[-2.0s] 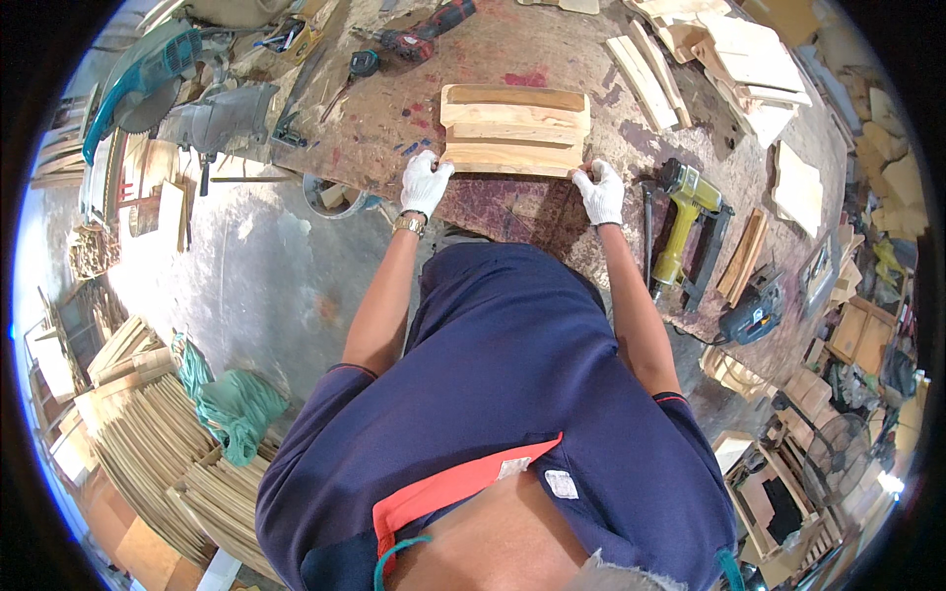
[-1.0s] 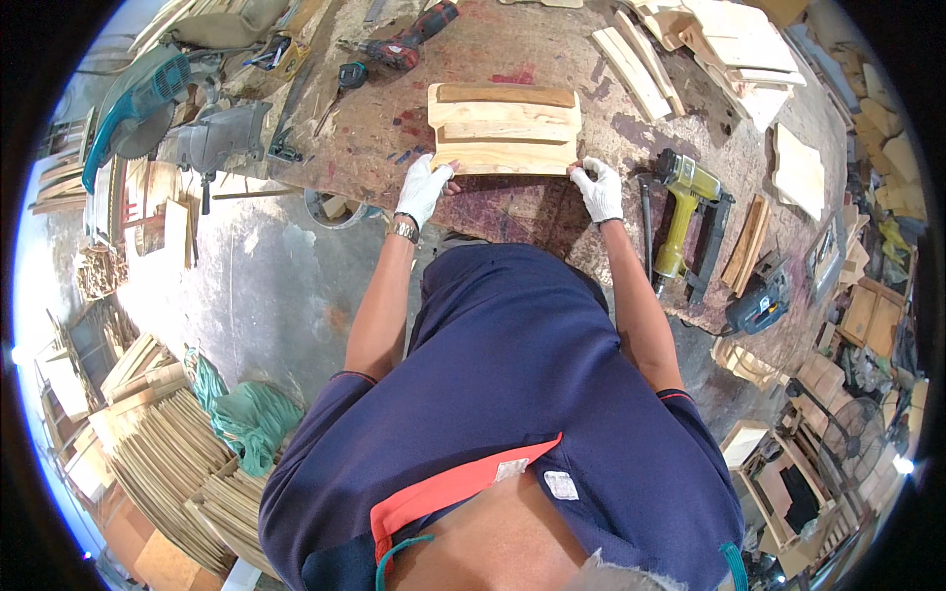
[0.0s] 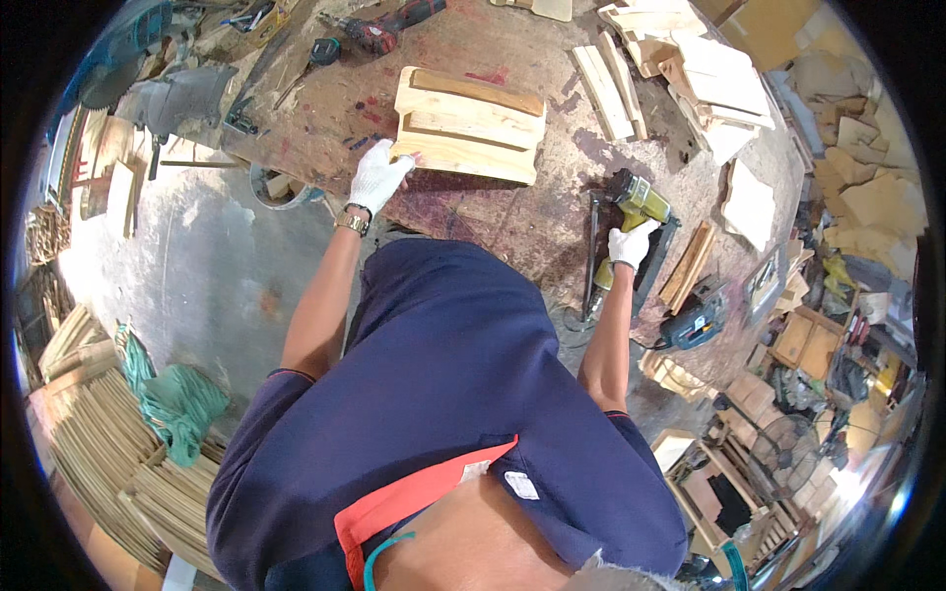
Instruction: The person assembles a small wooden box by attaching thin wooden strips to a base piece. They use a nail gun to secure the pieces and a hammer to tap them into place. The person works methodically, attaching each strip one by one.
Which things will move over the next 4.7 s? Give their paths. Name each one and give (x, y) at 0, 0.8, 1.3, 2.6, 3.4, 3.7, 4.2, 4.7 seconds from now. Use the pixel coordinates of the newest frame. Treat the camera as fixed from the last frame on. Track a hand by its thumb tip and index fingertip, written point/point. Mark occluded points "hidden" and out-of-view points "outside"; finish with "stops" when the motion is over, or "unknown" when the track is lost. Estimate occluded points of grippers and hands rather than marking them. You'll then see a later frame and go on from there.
wooden panel with strips: (469, 126) (472, 120) (472, 115) (436, 115) (451, 123) (451, 132) (471, 127) (472, 127)
yellow-green nail gun: (633, 236) (577, 224) (557, 213) (650, 238) (633, 250) stops
dark metal hammer: (593, 244) (593, 244) (593, 244) (593, 244) (595, 230) (591, 227) (536, 162) (545, 185)
left hand: (418, 155)/(404, 159) (424, 154)/(402, 153) (429, 151)/(402, 149) (386, 136)/(369, 138) (492, 136)/(476, 108) (400, 136)/(363, 121) (428, 127)/(390, 113) (428, 127)/(390, 112)
right hand: (616, 226)/(659, 216) (567, 223)/(563, 214) (546, 222)/(542, 208) (631, 230)/(645, 218) (593, 247)/(605, 237) (586, 233)/(597, 225) (542, 191)/(548, 185) (546, 199)/(557, 208)

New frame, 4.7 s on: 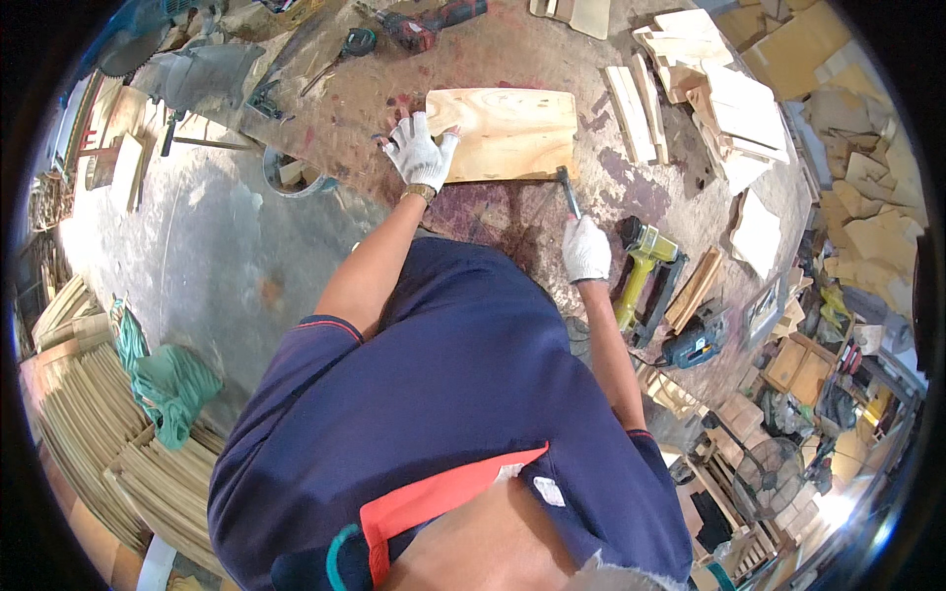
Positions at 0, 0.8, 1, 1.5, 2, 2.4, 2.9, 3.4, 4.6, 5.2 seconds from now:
wooden panel with strips: (500, 134) (503, 137) (504, 131) (504, 131) (506, 130) (506, 130) (505, 127) (504, 125) (510, 128) (516, 121)
dark metal hammer: (572, 202) (507, 185) (512, 199) (526, 189) (502, 178) (487, 176) (488, 184) (471, 109) (539, 136) (542, 150)
right hand: (568, 215)/(578, 224) (526, 215)/(532, 216) (524, 220)/(536, 222) (529, 213)/(538, 214) (507, 210)/(513, 203) (501, 208)/(509, 198) (498, 212)/(508, 210) (489, 143)/(498, 134) (536, 169)/(548, 178) (551, 156)/(563, 156)

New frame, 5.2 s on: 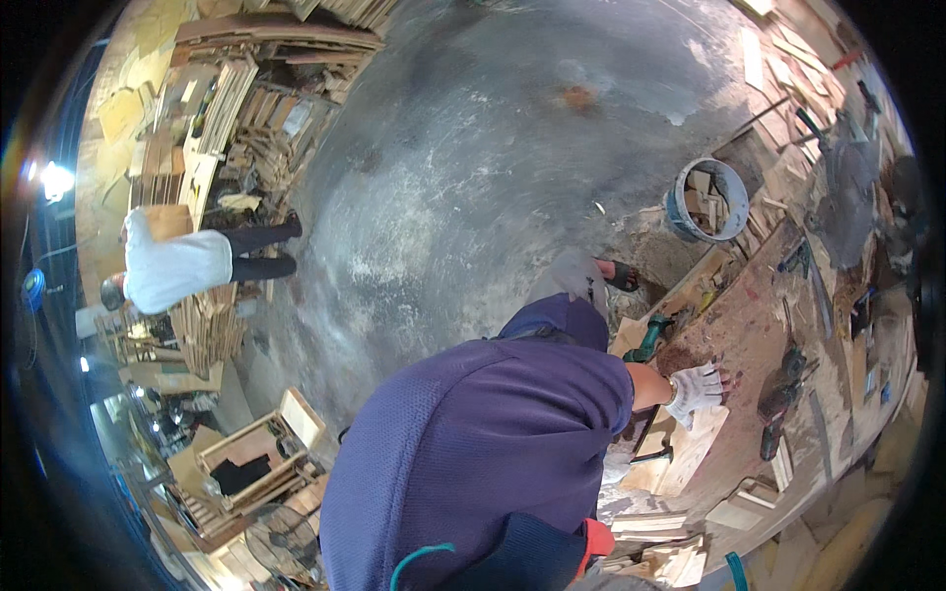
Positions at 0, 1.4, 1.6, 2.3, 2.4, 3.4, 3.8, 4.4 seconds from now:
dark metal hammer: (647, 457) (690, 440) (666, 440) (687, 458) (666, 441) (660, 458) (663, 469) (632, 457)
left hand: (688, 429)/(720, 399) (693, 395)/(712, 387) (693, 393)/(710, 386) (695, 395)/(712, 387) (695, 395)/(712, 387) (689, 403)/(714, 384) stops
right hand: (640, 458)/(635, 464) (661, 450)/(661, 455) (655, 449)/(651, 454) (667, 452)/(655, 453) (661, 447)/(646, 452) (648, 457)/(639, 460) (644, 473)/(637, 478) (623, 458)/(612, 460)

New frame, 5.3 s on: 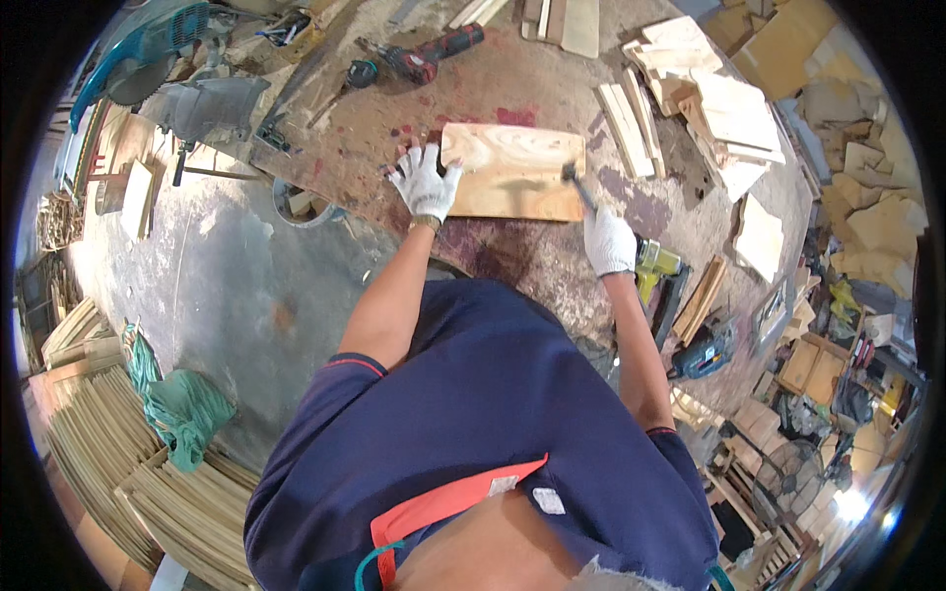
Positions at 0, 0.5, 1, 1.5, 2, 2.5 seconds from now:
dark metal hammer: (582, 194) (600, 165) (568, 207) (566, 199) (572, 151) (561, 165)
right hand: (587, 210)/(598, 216) (593, 199)/(602, 205) (574, 220)/(583, 225) (566, 213)/(576, 223) (567, 172)/(572, 181) (562, 175)/(570, 190)

